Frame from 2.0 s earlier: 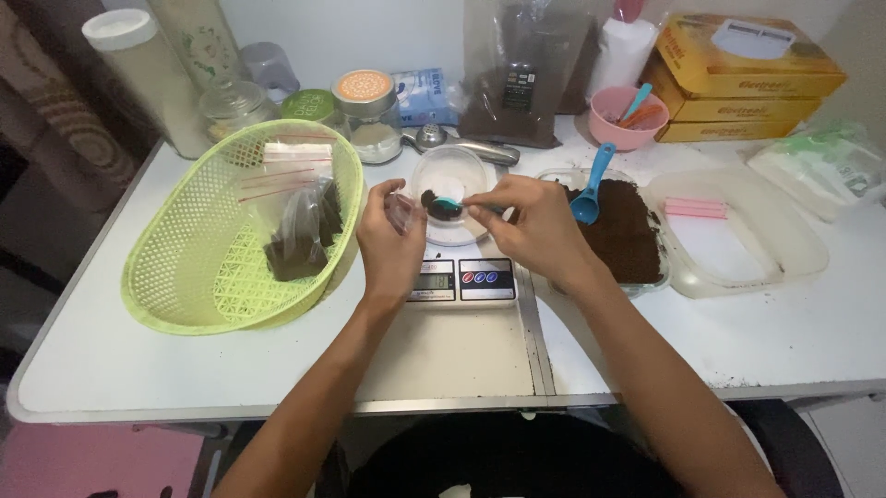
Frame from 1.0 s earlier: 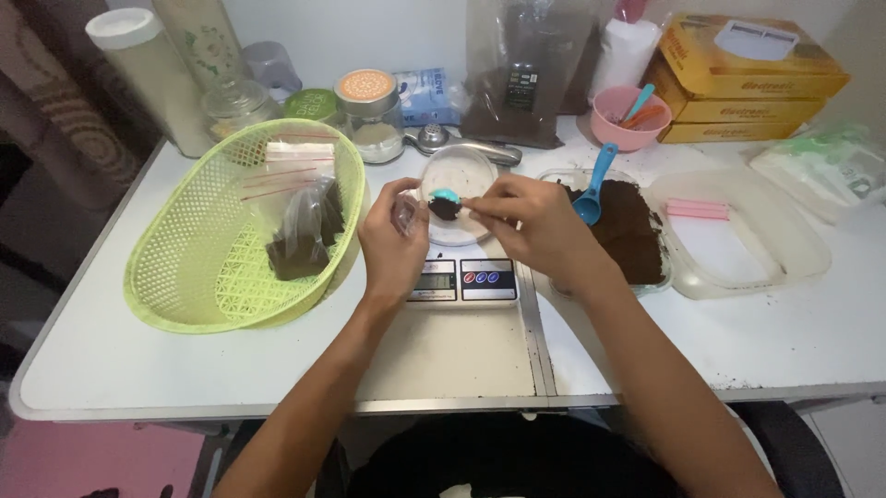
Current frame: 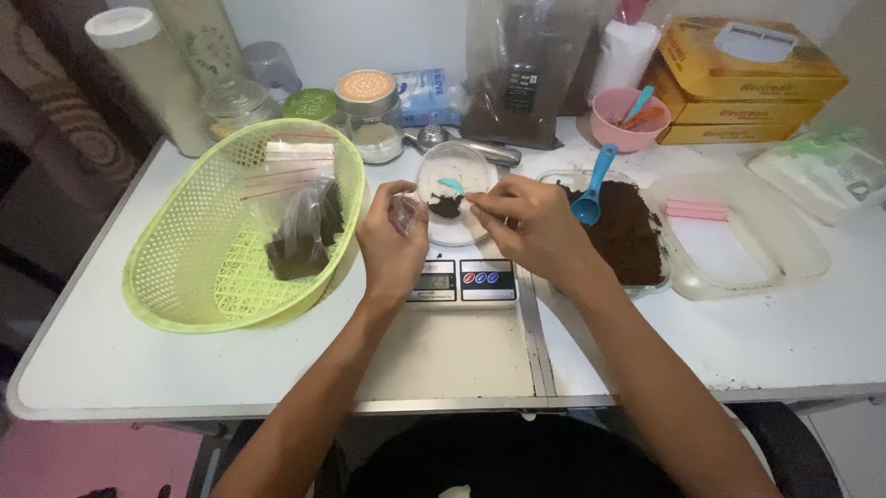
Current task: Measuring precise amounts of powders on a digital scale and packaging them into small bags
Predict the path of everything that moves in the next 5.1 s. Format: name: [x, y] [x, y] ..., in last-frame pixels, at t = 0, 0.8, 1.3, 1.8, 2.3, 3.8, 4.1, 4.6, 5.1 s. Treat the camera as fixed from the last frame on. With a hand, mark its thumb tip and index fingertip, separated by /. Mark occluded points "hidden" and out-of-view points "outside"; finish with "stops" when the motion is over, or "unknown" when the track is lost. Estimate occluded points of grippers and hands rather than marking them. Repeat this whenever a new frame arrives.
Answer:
small teal measuring spoon: [465, 194] [469, 197] [457, 206] [464, 207] [490, 190] [493, 178] [474, 191] [455, 212] [443, 217]
small clear zip bag: [404, 214] [403, 214] [401, 214] [403, 215] [402, 214] [404, 212] [407, 214] [419, 224] [418, 222]
left hand: [421, 207]/[414, 189] [416, 204]/[406, 193] [414, 205]/[405, 193] [416, 203]/[409, 194] [416, 205]/[407, 193] [428, 214]/[410, 197] [427, 216]/[409, 191] [442, 223]/[424, 197] [443, 221]/[424, 199]
right hand: [478, 210]/[468, 203] [475, 201]/[469, 192] [469, 212]/[463, 199] [473, 209]/[466, 197] [499, 188]/[494, 180] [514, 175]/[501, 171] [499, 183]/[486, 181] [464, 208]/[457, 198] [460, 216]/[450, 214]

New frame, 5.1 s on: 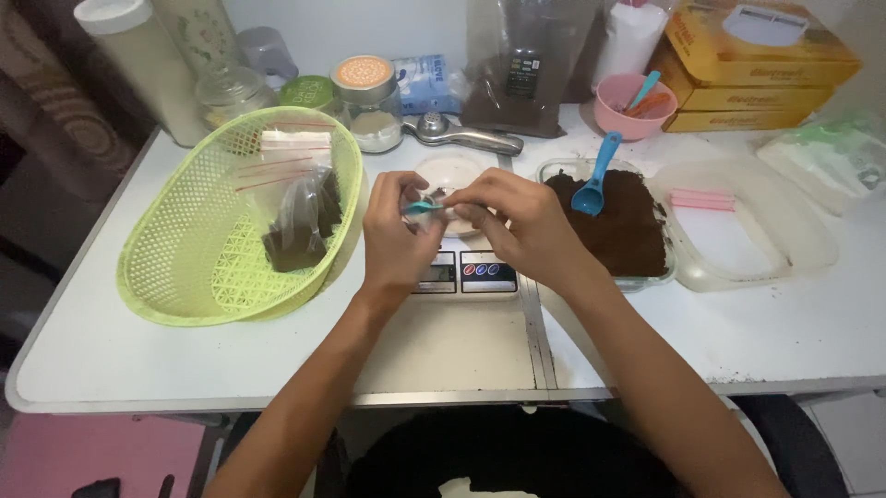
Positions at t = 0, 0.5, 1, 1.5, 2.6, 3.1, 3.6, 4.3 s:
small teal measuring spoon: [442, 206] [460, 184] [469, 179] [468, 181] [466, 174] [462, 196] [468, 211] [468, 211]
left hand: [443, 211]/[423, 188] [424, 195]/[410, 175] [424, 204]/[410, 170] [417, 198]/[416, 162] [420, 192]/[411, 169] [418, 193]/[413, 172] [414, 196]/[411, 173] [420, 191]/[413, 171]
right hand: [459, 205]/[448, 203] [482, 179]/[472, 180] [480, 186]/[477, 181] [483, 194]/[472, 188] [483, 193]/[473, 185] [479, 212]/[471, 208] [482, 229]/[473, 224] [480, 229]/[471, 224]

